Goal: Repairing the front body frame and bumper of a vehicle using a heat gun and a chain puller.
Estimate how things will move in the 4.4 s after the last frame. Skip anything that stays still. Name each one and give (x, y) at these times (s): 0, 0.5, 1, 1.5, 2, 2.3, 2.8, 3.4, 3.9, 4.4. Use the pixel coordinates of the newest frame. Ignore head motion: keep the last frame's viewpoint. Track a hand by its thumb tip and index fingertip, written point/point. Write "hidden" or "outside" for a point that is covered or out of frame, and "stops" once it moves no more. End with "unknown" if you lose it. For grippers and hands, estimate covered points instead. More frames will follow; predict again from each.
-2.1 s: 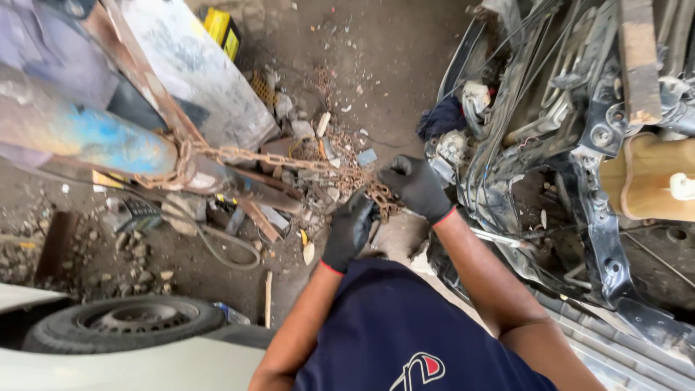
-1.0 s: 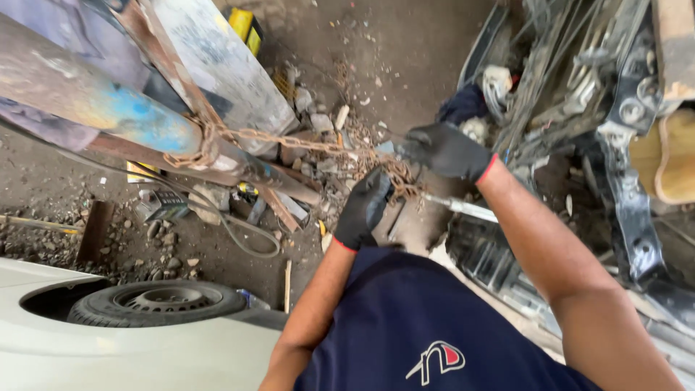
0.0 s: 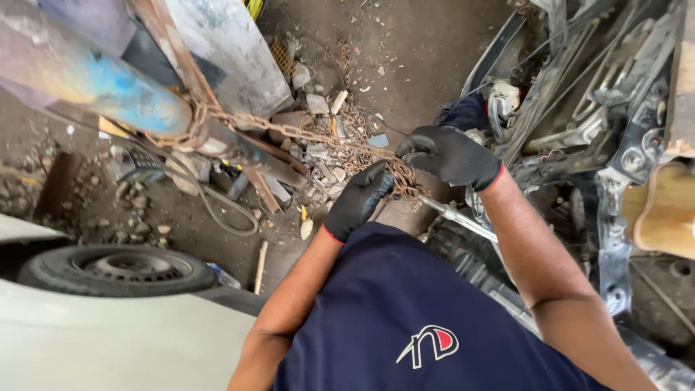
right hand: (406, 162)/(404, 156) (406, 167)/(407, 160) (405, 164)/(410, 163) (402, 162)/(411, 166) (412, 169)/(402, 162) (398, 161)/(408, 165) (409, 164)/(403, 160) (410, 168)/(402, 158) (404, 162)/(407, 160) (440, 137)/(430, 144)

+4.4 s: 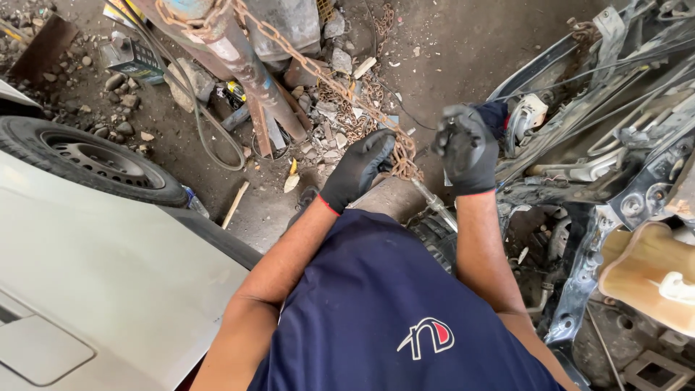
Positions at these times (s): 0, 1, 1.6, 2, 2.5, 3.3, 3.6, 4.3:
rusty metal chain: (403, 152) (407, 154) (395, 164) (398, 160) (395, 170) (395, 162) (396, 163) (412, 163)
left hand: (387, 145)/(399, 138) (402, 165)/(406, 148) (387, 175)/(398, 148) (390, 180)/(391, 148) (384, 171)/(390, 153) (397, 188)/(404, 162) (400, 182)/(397, 173) (402, 164)/(408, 164)
right hand: (460, 118)/(447, 121) (419, 145)/(419, 147) (397, 128)/(391, 136) (399, 114)/(395, 120) (411, 165)/(409, 159) (401, 128)/(398, 128) (412, 154)/(415, 144) (411, 183)/(419, 163)

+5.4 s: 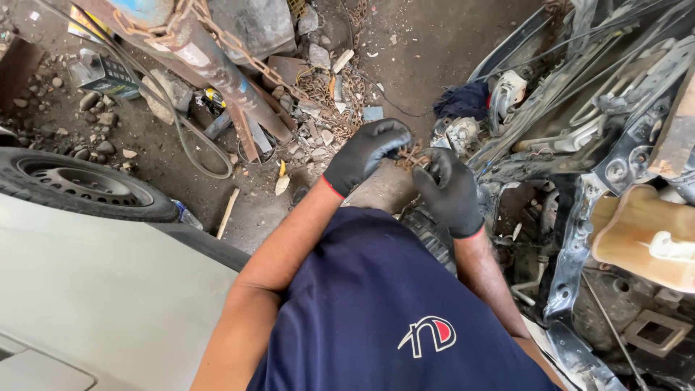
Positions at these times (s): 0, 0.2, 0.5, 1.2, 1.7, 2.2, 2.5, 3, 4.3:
rusty metal chain: (412, 159) (413, 158) (418, 161) (422, 165) (431, 166) (433, 153) (429, 158) (435, 153) (422, 158)
left hand: (405, 138)/(407, 146) (392, 117)/(399, 125) (378, 108)/(389, 115) (399, 120)/(388, 118) (420, 112)/(420, 123) (440, 164)/(439, 155) (429, 146)/(433, 152) (438, 147)/(443, 148) (423, 114)/(429, 115)
right hand: (421, 169)/(423, 159) (444, 161)/(433, 162) (472, 175)/(455, 182) (486, 174)/(474, 179) (497, 157)/(487, 172) (480, 137)/(457, 132) (464, 136)/(447, 133) (465, 135)/(460, 122) (490, 156)/(453, 155)

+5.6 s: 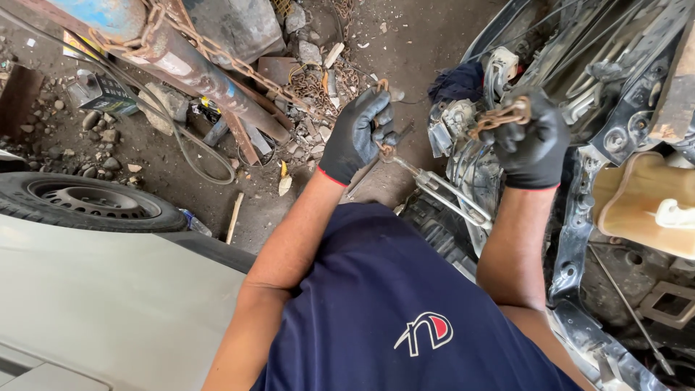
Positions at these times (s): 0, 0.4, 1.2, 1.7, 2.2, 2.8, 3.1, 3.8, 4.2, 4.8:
rusty metal chain: (386, 141) (403, 129) (388, 104) (385, 88) (321, 136) (329, 126) (304, 148) (234, 114) (221, 88) (194, 65)
silver turnbuckle: (450, 198) (449, 198) (438, 193) (432, 192) (437, 210) (416, 228) (387, 221) (325, 180) (292, 145) (292, 145)
small metal bolt: hidden hidden hidden (412, 130) (416, 113) (300, 63) hidden hidden hidden hidden
left hand: (383, 94)/(398, 97) (398, 103)/(411, 107) (409, 120)/(415, 107) (397, 103)/(410, 89) (415, 131)/(410, 117) (360, 158)/(370, 143) (340, 179)/(349, 170) (220, 134)/(244, 123) (196, 101)/(225, 87) (170, 100)/(180, 77)
right hand: (537, 95)/(515, 113) (451, 103)/(456, 100) (422, 91)/(417, 101) (422, 93)/(418, 112) (392, 81)/(386, 90) (281, 34)/(272, 41) (217, 24)/(204, 12) (191, 26)/(206, 28) (188, 28)/(204, 38) (194, 34)/(210, 46)

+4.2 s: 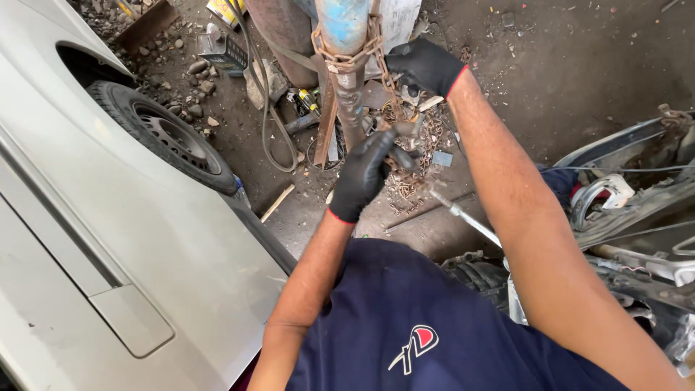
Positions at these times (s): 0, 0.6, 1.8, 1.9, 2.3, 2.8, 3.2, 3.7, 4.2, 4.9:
rusty metal chain: (395, 125) (383, 98) (377, 123) (377, 111) (368, 99) (375, 91) stops
left hand: (389, 136)/(412, 133) (361, 122)/(374, 105) (378, 139)/(394, 125) (369, 125)/(388, 121) (374, 126)/(374, 86) (376, 110)/(382, 98) (379, 105)/(386, 110) (380, 104)/(380, 116) (380, 107)/(373, 114) (371, 102)/(378, 91)
right hand: (387, 64)/(391, 74) (391, 71)/(393, 83) (391, 72)/(392, 80) (390, 71)/(389, 79) (389, 71)/(392, 85) (387, 74)/(384, 84) (382, 76)/(391, 90) (385, 77)/(395, 82) (381, 84)/(383, 94) (382, 81)/(378, 92)

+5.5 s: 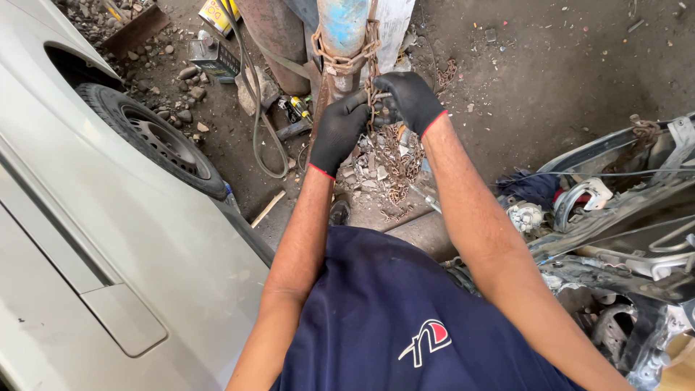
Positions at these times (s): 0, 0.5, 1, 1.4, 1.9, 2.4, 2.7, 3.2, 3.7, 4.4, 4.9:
rusty metal chain: (371, 92) (373, 89) (379, 91) (374, 89) (377, 86) (378, 83) (384, 81) (376, 81) (367, 64) (392, 84) (400, 113)
small metal bolt: (381, 96) (383, 94) (390, 93) (385, 92) (386, 93) hidden hidden hidden hidden (403, 89) hidden
left hand: (367, 107)/(375, 97) (371, 101)/(379, 101) (376, 105)/(387, 98) (372, 99)/(383, 91) (374, 98)/(384, 88) (381, 104)/(386, 97) (386, 99)/(390, 92) (385, 107)/(379, 112) (386, 98)/(389, 102) stops
right hand: (380, 79)/(372, 88) (380, 78)/(376, 91) (382, 72)/(386, 86) (386, 75)/(383, 81) (386, 73)/(387, 80) (387, 56)/(391, 71) (396, 60)/(391, 71) (385, 64)/(388, 73) (384, 72)/(397, 79) (445, 88)/(428, 81) (430, 142)/(422, 141)

